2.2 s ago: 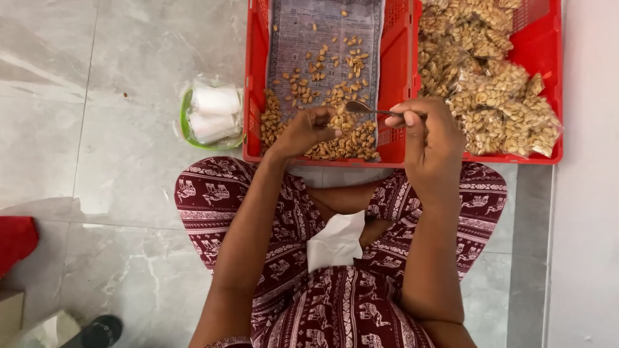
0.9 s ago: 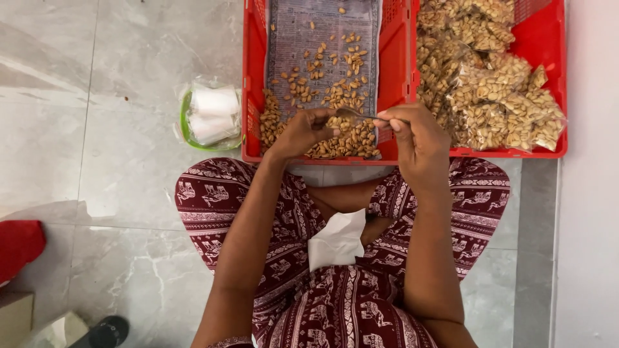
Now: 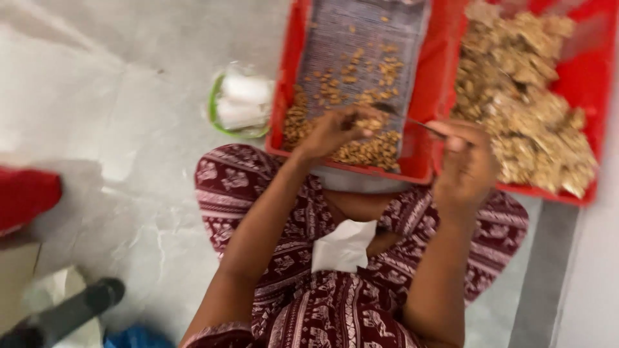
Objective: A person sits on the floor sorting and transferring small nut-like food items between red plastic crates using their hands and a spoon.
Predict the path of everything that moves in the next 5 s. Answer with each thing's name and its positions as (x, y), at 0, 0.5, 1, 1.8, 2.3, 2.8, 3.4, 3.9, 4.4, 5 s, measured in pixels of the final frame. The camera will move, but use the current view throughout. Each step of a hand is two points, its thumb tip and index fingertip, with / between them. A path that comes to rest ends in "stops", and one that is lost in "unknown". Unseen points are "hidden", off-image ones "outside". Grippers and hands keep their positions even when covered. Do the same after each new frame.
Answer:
metal spoon: (411, 121) (456, 153) (416, 145) (416, 154) (392, 198) (393, 147) (396, 132) (400, 136) (397, 136) (545, 30)
small clear plastic bag: (368, 124) (366, 133) (384, 128) (379, 127) (361, 172) (361, 137) (371, 115) (370, 125) (366, 124) (512, 37)
left hand: (380, 136)/(383, 116) (374, 144)/(363, 142) (383, 140)/(388, 130) (376, 135)/(382, 135) (370, 176)/(374, 160) (355, 130)/(354, 127) (371, 122)/(372, 119) (378, 124)/(374, 121) (376, 121)/(371, 123) (369, 114)/(367, 118)
right hand: (459, 143)/(442, 129) (515, 148)/(503, 150) (392, 135)/(397, 134) (390, 123)/(399, 128) (370, 176)/(380, 171) (381, 140)/(382, 138) (381, 132)/(382, 130) (382, 131)/(385, 129) (380, 124)/(380, 119) (529, 27)/(522, 30)

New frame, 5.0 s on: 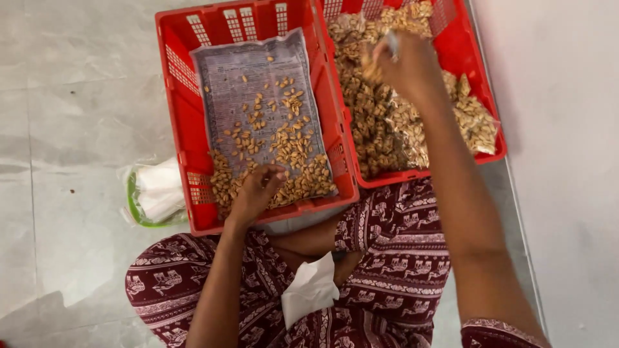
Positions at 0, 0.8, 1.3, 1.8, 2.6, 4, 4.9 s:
small clear plastic bag: (371, 64) (388, 35) hidden hidden hidden hidden hidden
small clear plastic bag: hidden hidden hidden hidden hidden (146, 163) (294, 186)
left hand: (282, 174)/(285, 174) (286, 174)/(289, 171) (285, 176)/(290, 171) (280, 174)/(284, 173) (151, 176)/(149, 176) (149, 154)/(139, 157) (292, 186)/(293, 184)
right hand: (381, 53)/(377, 56) (370, 53)/(377, 53) (391, 17)/(378, 13) (306, 192)/(302, 189) (305, 192)/(303, 188) (305, 184)/(306, 181) (299, 184)/(298, 176)

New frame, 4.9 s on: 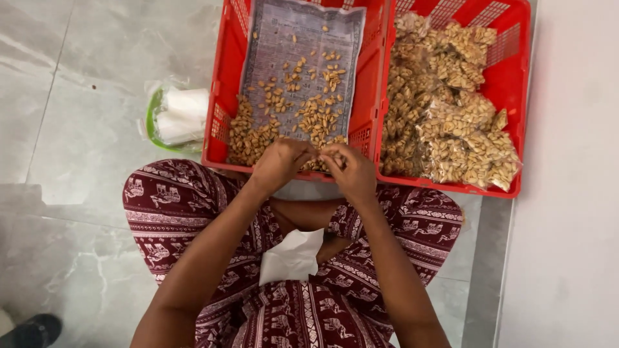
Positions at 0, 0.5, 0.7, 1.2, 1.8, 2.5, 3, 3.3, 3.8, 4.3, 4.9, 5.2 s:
metal spoon: hidden hidden hidden (330, 142) (311, 142) (349, 134) (346, 135) (344, 137) (341, 137) (346, 134) (323, 140) (316, 148)
small clear plastic bag: (316, 157) (291, 121) (297, 137) (271, 118) (260, 111) (281, 118) (288, 122) (289, 125) (296, 123) (304, 129) (310, 144) (306, 151)
left hand: (314, 156)/(316, 154) (306, 137)/(300, 132) (311, 147)/(306, 139) (277, 114)/(277, 112) (262, 105)/(265, 104) (275, 116)/(280, 109) (282, 120)/(284, 120) (280, 117)/(282, 118) (303, 137)/(291, 129) (302, 138)/(291, 103) (313, 163)/(314, 135) (313, 160)/(319, 140)
right hand: (322, 156)/(323, 148) (324, 156)/(324, 156) (323, 166)/(322, 168) (347, 135)/(338, 133) (318, 134)/(308, 138) (391, 135)/(383, 127) (386, 135)/(377, 127) (382, 136)/(371, 129) (377, 137)/(366, 131) (382, 136)/(373, 128) (354, 143)/(345, 137) (340, 143)/(332, 143)

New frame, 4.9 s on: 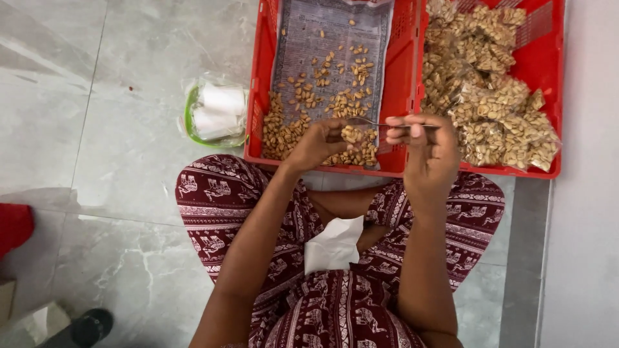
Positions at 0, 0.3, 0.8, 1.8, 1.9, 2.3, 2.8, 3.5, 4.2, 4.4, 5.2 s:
metal spoon: (385, 125) (374, 134) (385, 132) (386, 135) (376, 138) (418, 106) (355, 140) (350, 145) (415, 116) (406, 116) (387, 127)
small clear plastic bag: (352, 133) (351, 141) (352, 144) (353, 148) (352, 148) (330, 113) (330, 114) (321, 116) (333, 131) (338, 136) (345, 135)
left hand: (356, 152)/(355, 125) (359, 148)/(364, 129) (353, 158)/(358, 129) (362, 156)/(368, 129) (359, 157)/(365, 137) (343, 122)/(341, 104) (338, 109)/(345, 104) (332, 119)/(329, 98) (347, 141)/(348, 122) (347, 152)/(351, 131) (349, 153)/(351, 129)
right hand: (419, 124)/(407, 120) (400, 127)/(389, 128) (410, 125)/(399, 122) (417, 129)/(404, 124) (399, 129)/(388, 130) (460, 121)/(447, 112) (371, 129)/(359, 134) (378, 132)/(365, 134) (461, 120)/(446, 114) (458, 115)/(441, 112) (424, 127)/(407, 125)

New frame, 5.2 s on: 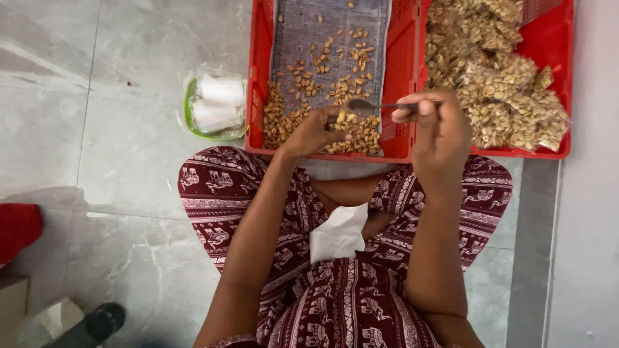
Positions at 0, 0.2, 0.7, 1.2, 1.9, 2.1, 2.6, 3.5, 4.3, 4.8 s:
metal spoon: (389, 106) (372, 115) (384, 111) (443, 96) (349, 131) (353, 131) (361, 128) (374, 112) (435, 101) hidden
small clear plastic bag: (346, 120) (344, 124) (346, 123) (345, 109) (326, 103) (325, 97) (318, 94) (341, 118) (345, 109) (338, 108)
left hand: (352, 139)/(353, 113) (354, 141)/(356, 116) (361, 138)/(363, 113) (350, 116)/(355, 100) (336, 99)/(336, 95) (333, 95)/(333, 86) (328, 100)/(325, 80) (351, 130)/(354, 108) (361, 117)/(358, 100) (347, 97)/(345, 100)
right hand: (428, 104)/(410, 104) (403, 111)/(387, 114) (419, 110)/(401, 109) (500, 108)/(484, 102) (358, 122)/(352, 126) (368, 120)/(359, 123) (397, 114)/(385, 115) (403, 109)/(388, 109) (476, 105)/(452, 99) (376, 125)/(366, 108)

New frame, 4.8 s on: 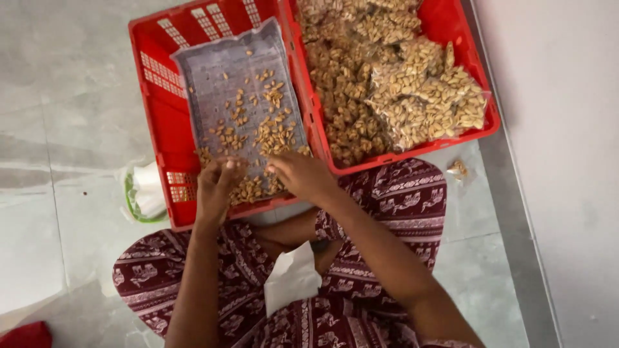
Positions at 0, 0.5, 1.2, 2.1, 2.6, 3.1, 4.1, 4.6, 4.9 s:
small clear plastic bag: (232, 169) (278, 94) (309, 12) (320, 31) hidden hidden hidden hidden hidden
small clear plastic bag: hidden hidden hidden hidden hidden hidden hidden (131, 181) (148, 186)
left hand: (233, 158)/(240, 157) (281, 84)/(284, 89) (300, 22)/(302, 16) (307, 51)/(314, 28) (253, 29)/(273, 15) (85, 170)/(90, 159) (169, 182)/(142, 176) (136, 186)/(133, 183) (161, 192)/(155, 188)
right hand: (275, 171)/(262, 158) (278, 167)/(271, 164) (278, 174)/(279, 176) (280, 177)/(284, 180) (271, 174)/(270, 172) (267, 175)/(265, 175) (267, 172)/(272, 173) stops

